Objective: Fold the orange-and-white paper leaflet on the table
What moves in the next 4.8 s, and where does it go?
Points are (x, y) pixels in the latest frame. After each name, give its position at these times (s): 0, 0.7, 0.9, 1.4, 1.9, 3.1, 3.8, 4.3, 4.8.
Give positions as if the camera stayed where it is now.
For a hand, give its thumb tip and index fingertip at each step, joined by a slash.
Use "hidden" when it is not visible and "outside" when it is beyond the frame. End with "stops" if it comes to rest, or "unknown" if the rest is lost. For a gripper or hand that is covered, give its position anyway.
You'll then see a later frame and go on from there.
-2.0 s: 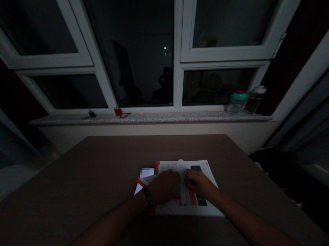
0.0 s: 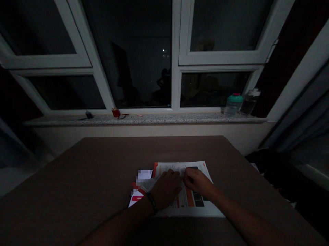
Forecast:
orange-and-white paper leaflet: (166, 187) (163, 193) (162, 193) (162, 194) (162, 194) (166, 192) (167, 193) (168, 193) (172, 192)
small pink paper cutter: hidden hidden hidden hidden (190, 168) (184, 172) (192, 179) (194, 179) (197, 179)
left hand: (181, 187)/(183, 181) (180, 187)/(183, 183) (179, 188)/(183, 182) (180, 187)/(185, 182) (180, 188)/(185, 181) (176, 185)/(185, 176) (177, 178)/(178, 168) (183, 187)/(184, 174) (178, 180)/(183, 178)
right hand: (187, 179)/(186, 181) (188, 179)/(187, 182) (189, 171)/(189, 175) (188, 173)/(189, 178) (190, 169)/(191, 169) (186, 173)/(184, 169) (191, 170)/(192, 177) (188, 174)/(185, 177) (194, 166)/(197, 178)

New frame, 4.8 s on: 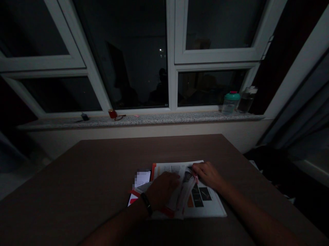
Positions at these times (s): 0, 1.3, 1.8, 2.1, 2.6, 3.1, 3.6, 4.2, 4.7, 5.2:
orange-and-white paper leaflet: (171, 193) (182, 193) (182, 194) (180, 198) (181, 200) (181, 193) (179, 208) (178, 215) stops
left hand: (177, 181)/(182, 179) (178, 191)/(181, 179) (177, 187)/(179, 176) (178, 187)/(178, 177) (178, 186)/(177, 181) (176, 182)/(177, 177) (175, 188)/(177, 181) (175, 194)/(182, 183) (176, 191)/(178, 178) (175, 189)/(176, 184)
right hand: (193, 166)/(196, 178) (192, 169)/(187, 162) (190, 172)/(184, 165) (187, 177)/(181, 169) (187, 178)/(180, 170) (191, 170)/(185, 165) (186, 182)/(177, 174) (186, 179)/(182, 174) (184, 185)/(181, 178) (182, 184)/(179, 181)

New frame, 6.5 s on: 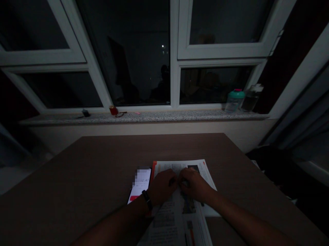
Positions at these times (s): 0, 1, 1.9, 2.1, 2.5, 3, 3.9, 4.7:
orange-and-white paper leaflet: (174, 215) (172, 215) (169, 214) (171, 210) (173, 204) (173, 199) stops
left hand: (176, 182)/(176, 184) (176, 180)/(176, 182) (174, 176)/(174, 179) (173, 178)/(175, 175) (179, 194)/(182, 181) (180, 194)/(180, 176) (176, 188)/(177, 171) (177, 188)/(177, 171)
right hand: (184, 185)/(181, 184) (182, 183)/(180, 182) (183, 183)/(178, 176) (183, 179)/(179, 173) (193, 172)/(188, 168) (184, 178)/(180, 169) (183, 182)/(177, 169) (182, 182)/(178, 169)

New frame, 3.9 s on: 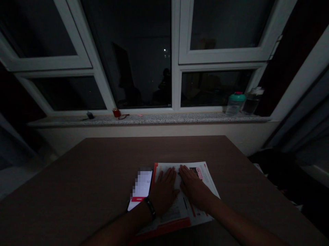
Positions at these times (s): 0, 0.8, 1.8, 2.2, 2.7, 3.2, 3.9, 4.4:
orange-and-white paper leaflet: (176, 202) (176, 202) (174, 196) (175, 190) (176, 188) (176, 188) (171, 187) (169, 188)

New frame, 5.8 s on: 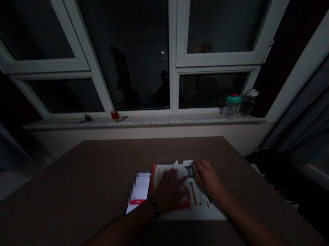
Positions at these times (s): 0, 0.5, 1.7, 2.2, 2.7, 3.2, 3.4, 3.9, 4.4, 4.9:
orange-and-white paper leaflet: (170, 189) (172, 190) (172, 189) (171, 188) (171, 185) (171, 183) (171, 182) (172, 181) (174, 188) (176, 188)
torn white paper strip: (196, 187) (200, 185) (222, 176) (222, 176) hidden hidden hidden hidden hidden hidden
left hand: (183, 194)/(187, 178) (181, 196)/(180, 180) (182, 197)/(182, 180) (186, 205)/(184, 179) (184, 198)/(184, 180) (181, 193)/(183, 179) (181, 188)/(182, 177) (179, 185)/(181, 176) (180, 189)/(186, 185) (182, 192)/(187, 190)
right hand: (198, 172)/(191, 166) (194, 178)/(189, 173) (198, 178)/(192, 173) (193, 174)/(193, 174) (192, 174)/(190, 175) (193, 172)/(190, 172) (194, 172)/(191, 171) (194, 184)/(186, 179) (190, 174)/(194, 183) (189, 172)/(191, 179)

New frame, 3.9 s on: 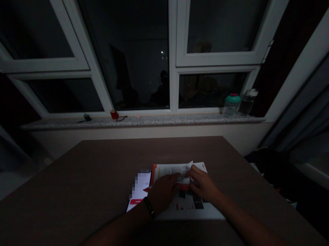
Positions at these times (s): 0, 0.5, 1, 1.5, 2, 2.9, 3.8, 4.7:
orange-and-white paper leaflet: (172, 180) (173, 187) (176, 187) (178, 186) (178, 184) (178, 192) (170, 197) (170, 197)
left hand: (179, 184)/(180, 175) (180, 188)/(186, 185) (182, 192)/(186, 190) (185, 195)/(189, 186) (183, 197)/(186, 182) (183, 195)/(184, 183) (175, 187)/(177, 181) (177, 188)/(178, 180)
right hand: (194, 183)/(186, 179) (190, 174)/(194, 182) (189, 171)/(191, 179) (190, 167)/(190, 169) (189, 173)/(187, 169) (187, 183)/(181, 176) (195, 172)/(194, 172) (200, 169)/(197, 169)

